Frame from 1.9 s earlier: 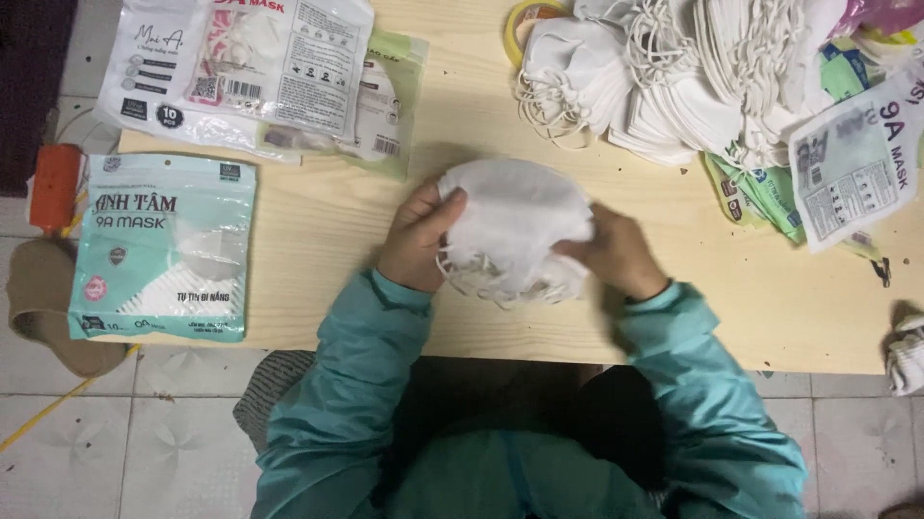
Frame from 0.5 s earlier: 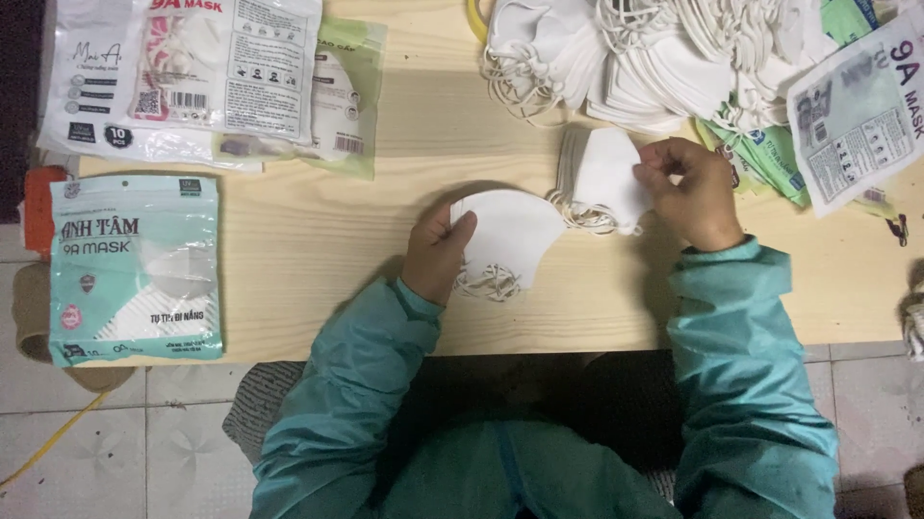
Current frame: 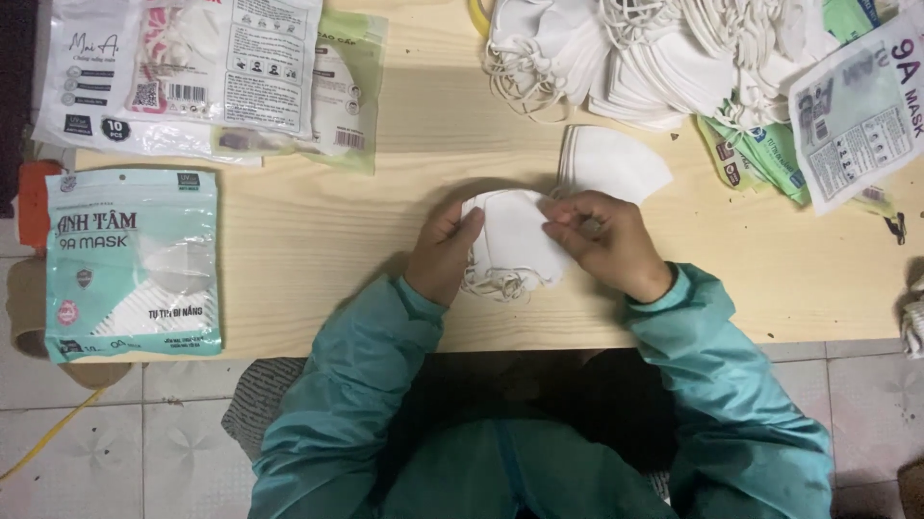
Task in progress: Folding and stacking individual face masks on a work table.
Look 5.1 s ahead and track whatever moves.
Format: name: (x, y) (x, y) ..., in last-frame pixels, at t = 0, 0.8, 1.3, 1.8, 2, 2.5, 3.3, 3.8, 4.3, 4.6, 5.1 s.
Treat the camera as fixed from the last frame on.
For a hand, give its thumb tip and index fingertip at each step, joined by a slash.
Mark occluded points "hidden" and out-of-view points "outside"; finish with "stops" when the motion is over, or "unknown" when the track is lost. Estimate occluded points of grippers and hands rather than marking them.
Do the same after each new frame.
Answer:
white folded face mask: (614, 163) (614, 163) (608, 190) (522, 242) hidden hidden hidden hidden hidden hidden hidden
white folded face mask: hidden hidden hidden hidden hidden (604, 165) (530, 238) hidden hidden hidden hidden
white folded face mask: hidden hidden hidden hidden hidden hidden hidden hidden (602, 165) (615, 168) (524, 236)
left hand: (478, 207)/(490, 184) (484, 214)/(487, 181) (475, 212)/(478, 182) (490, 220)/(492, 186) (486, 219)/(488, 189) (484, 215)/(491, 192) (488, 211)/(504, 217) (488, 210)/(498, 200) (484, 215)/(493, 200) (475, 207)/(483, 190) (476, 206)/(492, 194)
right hand: (548, 228)/(549, 214) (614, 175)/(648, 131) (639, 162)/(649, 153) (537, 216)/(544, 208) (580, 177)/(586, 166) (622, 169)/(646, 132) (550, 212)/(554, 205) (607, 164)/(620, 146) (619, 171)/(644, 134) (650, 148)/(661, 140) (546, 210)/(551, 206)

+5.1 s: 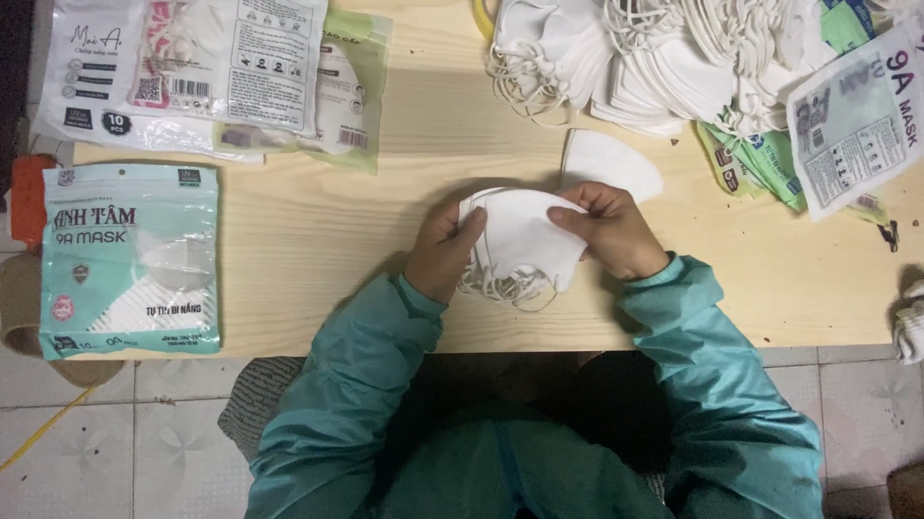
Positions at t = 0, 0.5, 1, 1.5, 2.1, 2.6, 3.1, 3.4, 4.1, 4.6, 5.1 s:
small stack of white face masks: (609, 161) (609, 161) (609, 161) (609, 161) (609, 161) (609, 161) (609, 161) (609, 161) (609, 161) (628, 179) hidden
white folded face mask: hidden hidden (597, 169) (597, 169) (597, 169) (600, 169) (621, 157) (538, 229) hidden hidden hidden
left hand: (480, 207)/(495, 195) (490, 206)/(500, 185) (489, 207)/(499, 191) (488, 203)/(498, 189) (486, 207)/(495, 189) (489, 209)/(496, 188) (485, 216)/(493, 198) (472, 212)/(486, 203) (484, 232)/(506, 215) (485, 217)/(499, 213) (474, 214)/(494, 228)
right hand: (549, 212)/(554, 208) (594, 172)/(617, 144) (608, 181)/(643, 135) (627, 173)/(639, 159) (621, 176)/(639, 150) (622, 177)/(638, 149) (654, 154)/(672, 150) (565, 217)/(572, 207) (609, 171)/(649, 131) (650, 159)/(661, 146) (544, 214)/(548, 198)

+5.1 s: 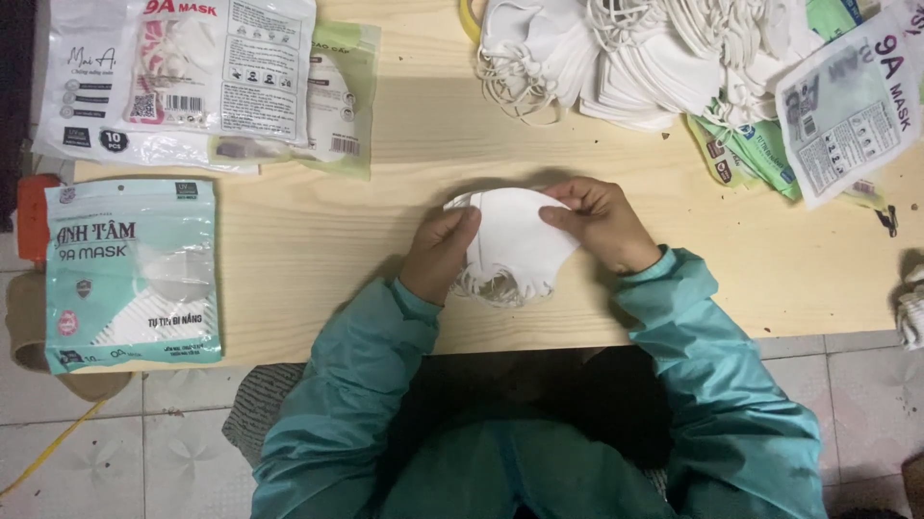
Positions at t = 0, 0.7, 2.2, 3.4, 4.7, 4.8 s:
stack of white face masks: (511, 242) (518, 241) (513, 233) (519, 241) (489, 229) (491, 235)
white folded face mask: hidden hidden hidden hidden (584, 243) (564, 247)
left hand: (466, 216)/(487, 229) (466, 210)/(480, 193) (463, 207)/(477, 203) (474, 223)/(488, 213) (453, 204)/(472, 197) (462, 204)/(481, 196)
right hand: (535, 213)/(539, 197) (543, 208)/(545, 203) (616, 187)/(642, 137) (562, 206)/(567, 200) (602, 204)/(610, 186) (582, 207)/(587, 191)

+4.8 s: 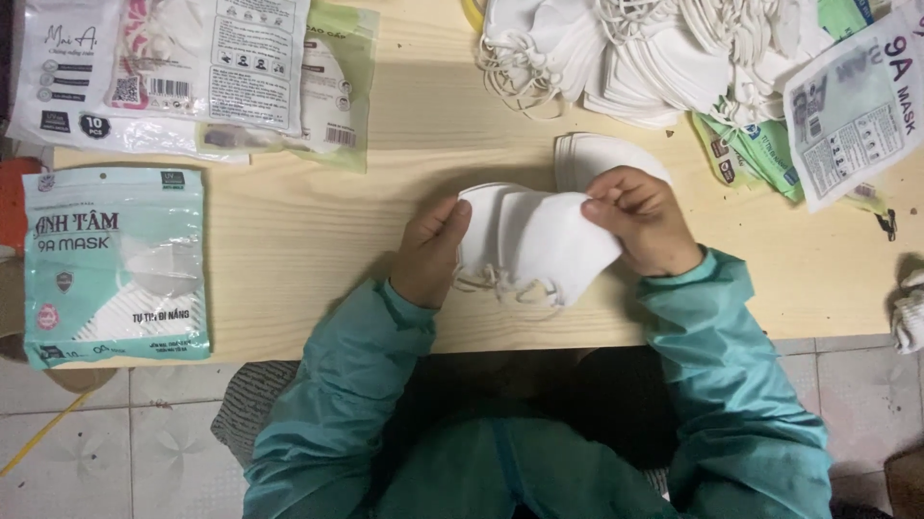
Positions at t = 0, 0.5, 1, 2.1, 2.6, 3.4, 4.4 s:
stack of white face masks: (491, 232) (514, 248) (493, 238) (513, 240) (501, 234) (514, 248) (509, 239)
white folded face mask: (564, 245) (537, 246) (561, 244) hidden hidden hidden hidden
white folded face mask: hidden hidden hidden (603, 172) (609, 200) (529, 245) hidden
left hand: (462, 199)/(481, 191) (475, 216)/(498, 208) (469, 212)/(481, 202) (479, 213)/(490, 202) (470, 207)/(482, 197) (485, 223)/(499, 216) (473, 214)/(485, 206)
right hand: (584, 205)/(589, 189) (553, 212)/(561, 202) (580, 210)/(585, 196) (609, 180)/(634, 133) (622, 193)/(634, 177) (545, 218)/(549, 199) (636, 158)/(647, 146)

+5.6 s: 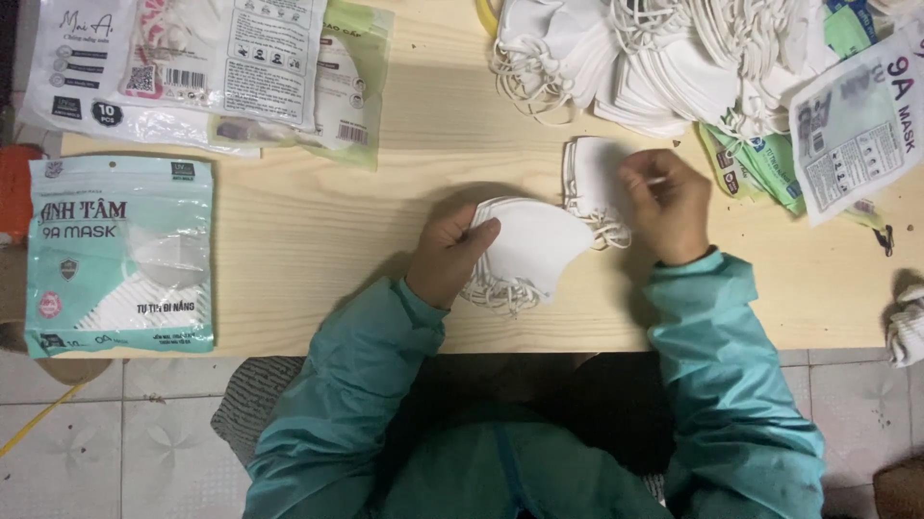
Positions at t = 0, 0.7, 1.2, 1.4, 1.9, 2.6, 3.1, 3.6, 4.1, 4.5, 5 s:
stack of white face masks: (523, 248) (523, 248) (512, 240) (500, 246) (524, 243) (515, 238) (517, 244) (523, 243) (522, 242) (510, 241) (508, 233)
white folded face mask: hidden (607, 175) (633, 182) (556, 228) hidden hidden hidden hidden hidden hidden hidden
white folded face mask: hidden hidden hidden hidden hidden (632, 177) (540, 233) hidden hidden hidden hidden
white folded face mask: hidden hidden hidden hidden hidden hidden hidden (599, 176) (607, 179) (601, 208) hidden
left hand: (486, 225)/(496, 220) (491, 216)/(503, 213) (477, 214)/(489, 210) (477, 218)/(488, 215) (493, 218)/(502, 210) (481, 214)/(491, 201) (496, 214)/(506, 197) (486, 222)/(491, 218) (492, 214)/(500, 210) (488, 209)/(497, 201) (481, 211)/(479, 187)
right hand: (622, 165)/(627, 159) (616, 186)/(646, 138) (637, 180)/(663, 164) (569, 221)/(583, 199) (590, 183)/(599, 173) (661, 156)/(673, 150) (561, 206)/(569, 200) (608, 172)/(631, 143) (634, 164)/(642, 155) (625, 186)/(642, 170) (572, 208)/(562, 187)

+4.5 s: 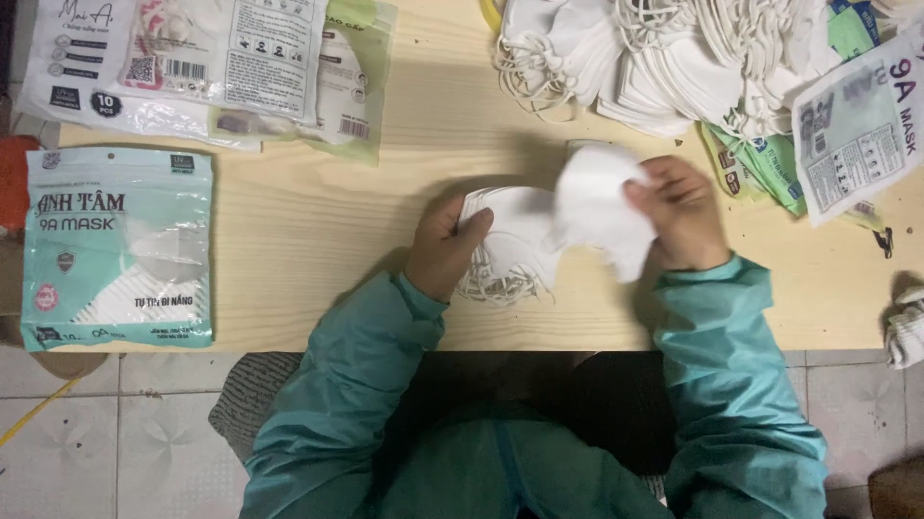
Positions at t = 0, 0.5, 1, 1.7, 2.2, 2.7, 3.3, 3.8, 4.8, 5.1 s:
stack of white face masks: (511, 238) (509, 231) (522, 252) (529, 257) (527, 239) (525, 246) (497, 231) (470, 259) (476, 257) (481, 261)
left hand: (489, 206)/(498, 198) (482, 207)/(480, 184) (472, 187)/(483, 171) (479, 214)/(496, 191) (512, 224)/(515, 203) (515, 245)/(518, 214) (453, 193)/(426, 151) (436, 173)/(466, 217) (469, 161)/(523, 206) (471, 170)/(521, 210)
right hand: (626, 184)/(643, 168) (573, 206)/(563, 184) (537, 247)/(545, 214) (514, 250)/(512, 216) (555, 230)/(542, 208) (533, 257)/(537, 209) (496, 249)/(512, 219) (494, 273)/(487, 239) (514, 246)/(502, 220) (484, 284)/(487, 238)

